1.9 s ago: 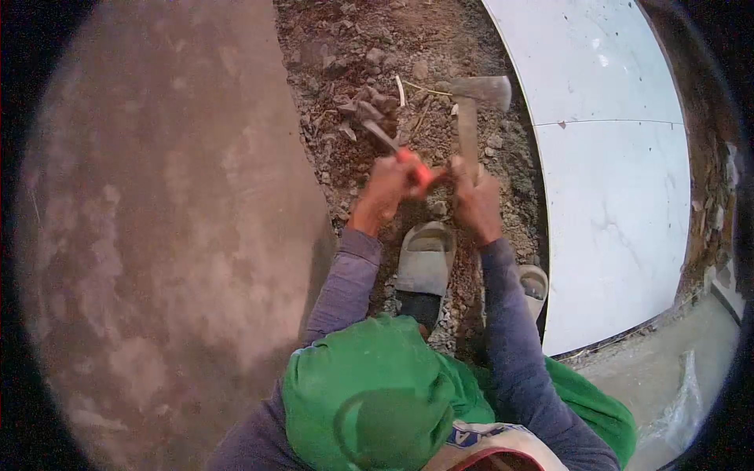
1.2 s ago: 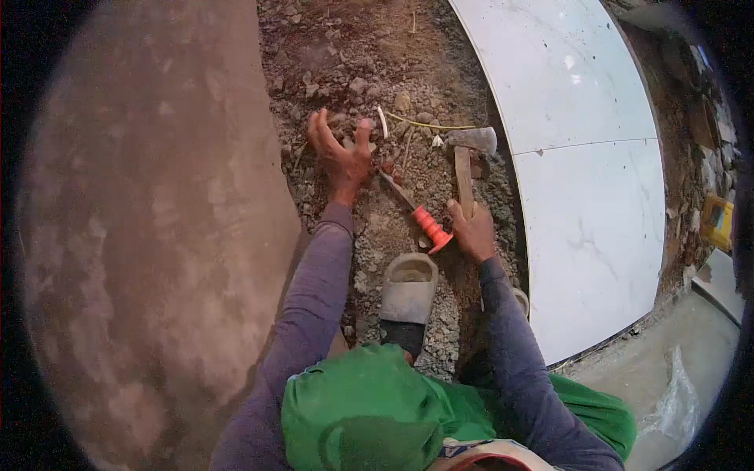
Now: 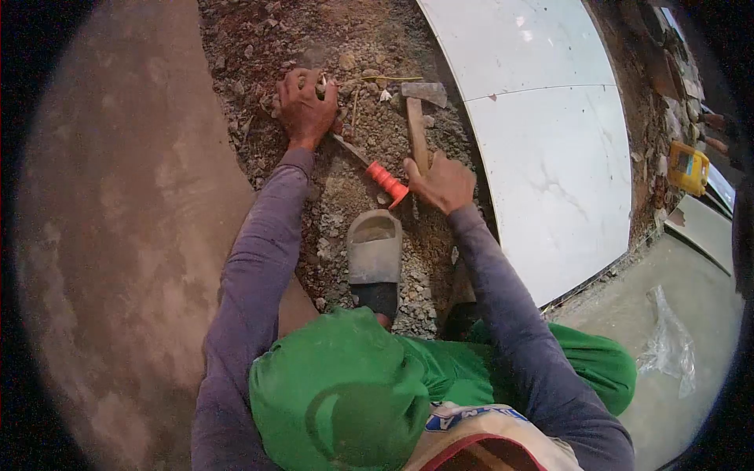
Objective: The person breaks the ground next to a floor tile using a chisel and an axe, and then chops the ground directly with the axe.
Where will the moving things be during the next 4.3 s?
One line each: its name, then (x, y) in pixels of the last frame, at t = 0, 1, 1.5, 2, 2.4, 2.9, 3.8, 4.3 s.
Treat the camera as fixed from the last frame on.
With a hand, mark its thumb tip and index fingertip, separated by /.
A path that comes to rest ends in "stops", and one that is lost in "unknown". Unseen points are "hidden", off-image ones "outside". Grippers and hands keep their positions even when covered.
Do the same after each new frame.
chisel with orange grip and hand guard: (375, 171) (375, 171) (375, 171) (375, 171) (375, 171) (375, 171) (398, 202) (395, 180)
small axe with wooden handle: (417, 132) (422, 131) (422, 131) (422, 131) (422, 131) (422, 131) (424, 144) (434, 136)
handful of broken concrete chunks: (318, 89) (319, 85) (315, 75) (415, 118) (506, 175) (568, 197) hidden hidden
left hand: (331, 84)/(318, 72) (337, 83)/(313, 66) (325, 76)/(310, 69) (405, 100)/(404, 101) (540, 177)/(536, 165) (535, 180)/(534, 169) (400, 191)/(369, 206) (399, 171)/(382, 182)
right hand: (409, 162)/(429, 165) (455, 207)/(451, 192) (483, 217)/(487, 208) (494, 157)/(454, 164) (514, 163)/(493, 161) (586, 192)/(577, 182) (436, 198)/(447, 188) (435, 170)/(432, 173)

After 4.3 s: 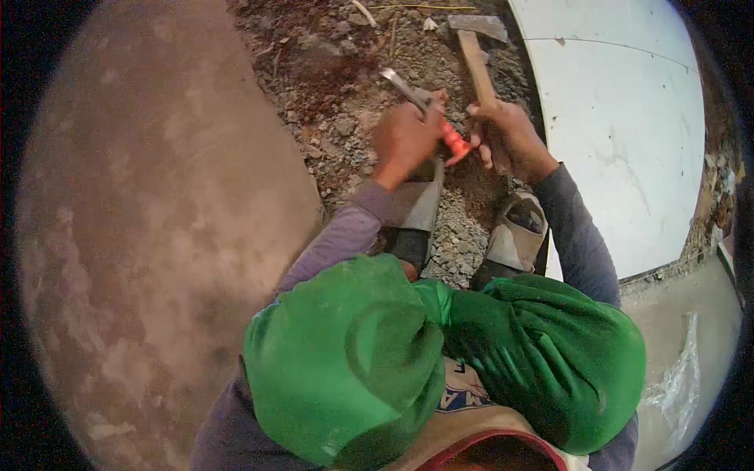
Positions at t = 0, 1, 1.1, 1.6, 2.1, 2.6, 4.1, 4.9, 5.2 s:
chisel with orange grip and hand guard: (434, 119) (335, 119) (332, 113) (331, 102) (327, 100) (324, 101) (322, 102) (321, 105) (271, 169)
small axe with wooden handle: (479, 73) (443, 66) (422, 89) (602, 76) (650, 105) (633, 107) (445, 81) (381, 106) (460, 59)
left hand: (436, 109)/(417, 120) (329, 108)/(332, 114) (329, 100)/(334, 106) (322, 91)/(325, 96) (310, 93)/(319, 94) (309, 95)/(318, 97) (300, 97)/(310, 95) (301, 105)/(313, 100) (256, 161)/(271, 144)
right hand: (477, 114)/(475, 116) (412, 111)/(419, 115) (399, 137)/(405, 135) (519, 77)/(525, 88) (567, 73)/(568, 80) (499, 103)/(491, 98) (428, 131)/(425, 130) (398, 166)/(404, 156) (447, 120)/(445, 111)

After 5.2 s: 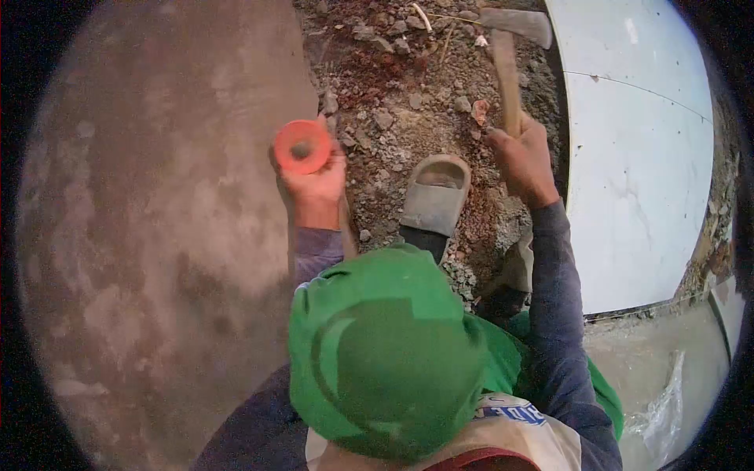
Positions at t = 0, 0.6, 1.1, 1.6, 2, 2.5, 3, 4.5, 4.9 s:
chisel with orange grip and hand guard: (304, 148) (381, 118) (384, 92) (364, 88) (399, 107) (390, 128) (384, 124) (333, 183) (434, 157)
small axe with wooden handle: (508, 78) (480, 86) (487, 89) (423, 98) (556, 71) (538, 80) (495, 151) (470, 147) (475, 143)
left hand: (291, 137)/(310, 123) (379, 106)/(384, 110) (373, 81)/(378, 84) (361, 79)/(362, 78) (397, 96)/(399, 102) (387, 118)/(387, 123) (379, 115)/(383, 116) (323, 163)/(340, 153) (422, 155)/(413, 147)
right hand: (489, 130)/(487, 123) (473, 137)/(477, 136) (481, 138)/(483, 143) (439, 151)/(443, 151) (518, 97)/(520, 105) (516, 126)/(519, 131) (494, 210)/(497, 214) (470, 212)/(468, 189) (469, 193)/(470, 184)

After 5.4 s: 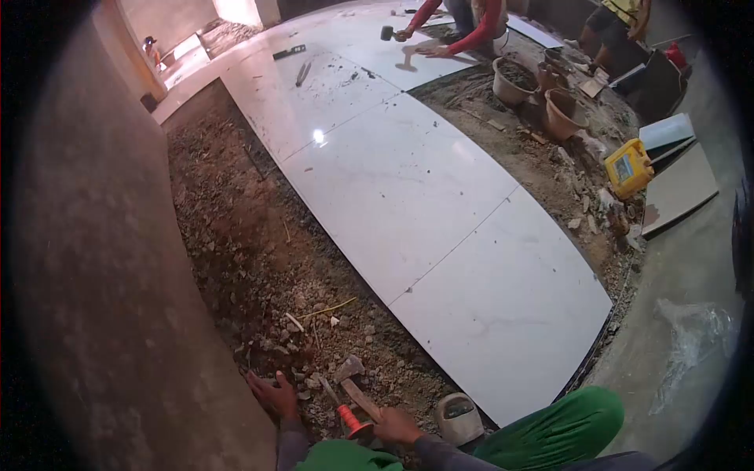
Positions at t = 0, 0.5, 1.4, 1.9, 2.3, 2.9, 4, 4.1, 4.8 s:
chisel with orange grip and hand guard: (343, 411) (343, 411) (343, 411) (343, 411) (343, 411) (343, 411) (321, 401) (319, 395) (330, 381)
small axe with wooden handle: (360, 398) (359, 398) (358, 400) (366, 396) (365, 395) (362, 392) (358, 392) (359, 393) (367, 381)
handful of broken concrete chunks: hidden hidden (301, 379) (392, 337) (513, 258) hidden hidden hidden hidden
left hand: (275, 375)/(252, 373) (287, 383)/(269, 379) (309, 373)/(291, 375) (288, 375)/(286, 368) (404, 275)/(416, 248) (326, 397)/(324, 401) (321, 401)/(317, 407) (326, 402)/(317, 398) (340, 389)/(337, 376)
right hand: (374, 430)/(380, 424) (371, 428)/(371, 420) (375, 428)/(374, 421) (377, 427)/(369, 408) (378, 430)/(377, 420) (374, 419)/(371, 410) (369, 420)/(374, 418) (370, 420)/(375, 418) (350, 349)/(351, 348)

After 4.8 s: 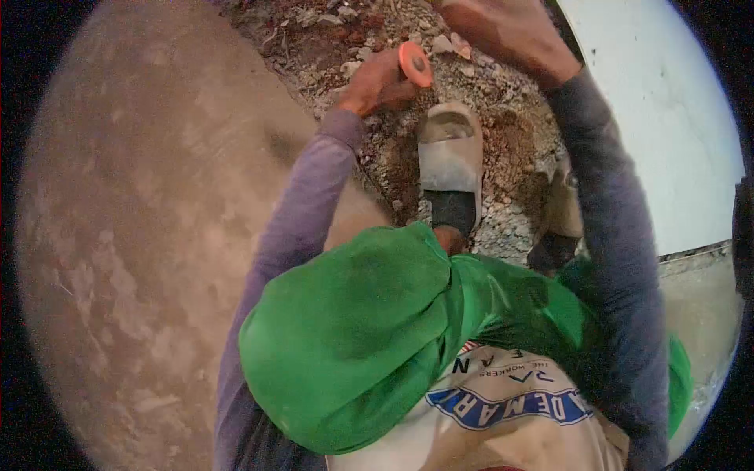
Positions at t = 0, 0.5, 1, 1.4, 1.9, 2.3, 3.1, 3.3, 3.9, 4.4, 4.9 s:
chisel with orange grip and hand guard: (406, 67) (416, 95) (382, 82) (373, 78) (369, 81) (361, 85) (365, 71) (365, 69) (366, 66) (365, 61) (349, 62)
small axe with wooden handle: (471, 75) (488, 60) (447, 84) (570, 42) (456, 85) (414, 103) (464, 50) (469, 45) (540, 47) (460, 63) (410, 81)
left hand: (421, 83)/(418, 61) (435, 95)/(415, 92) (400, 84)/(386, 79) (394, 78)/(380, 74) (390, 76)/(375, 71) (382, 77)/(368, 76) (381, 78)/(372, 65) (383, 74)/(372, 61) (386, 70)/(376, 56) (384, 66)/(373, 53) (376, 54)/(364, 49)
right hand: outside (475, 96)/(482, 99) (437, 125)/(443, 126) (487, 76)/(485, 87) (441, 141)/(442, 136) (435, 141)/(438, 133) (458, 99)/(460, 94) (463, 90)/(465, 87) (465, 80)/(468, 83) (446, 85)/(453, 85) (429, 103)/(437, 98)

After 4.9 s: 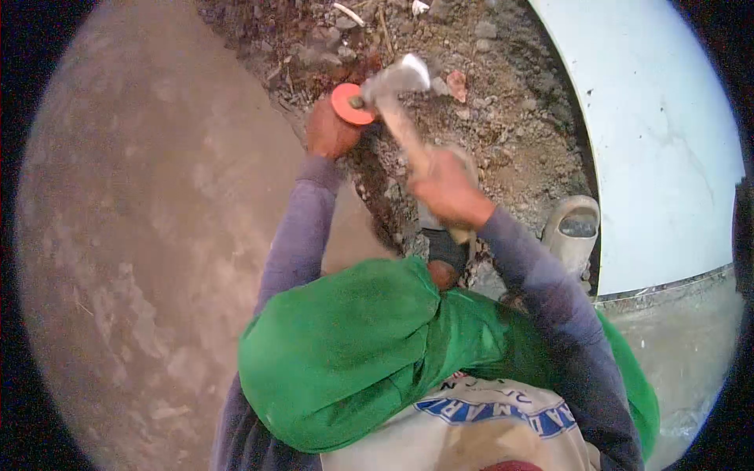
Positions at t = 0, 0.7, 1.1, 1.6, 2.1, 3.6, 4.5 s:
chisel with orange grip and hand guard: (348, 108) (334, 92) (388, 144) (382, 144) (368, 149) (354, 154) (349, 153)
small axe with wooden handle: (403, 132) (450, 105) (437, 116) (503, 61) (451, 99) (583, 116) (414, 156)
left hand: (373, 101)/(361, 94) (360, 96)/(355, 90) (407, 146)/(398, 142) (398, 148)/(386, 144) (385, 148)/(374, 142) (370, 159)/(359, 149) (365, 154)/(354, 145)
right hand: (421, 154)/(429, 148) (442, 138)/(451, 131) (436, 160)/(445, 156) (479, 121)/(486, 124) (451, 166)/(453, 162) (457, 163)/(458, 164) (441, 203)/(438, 191)

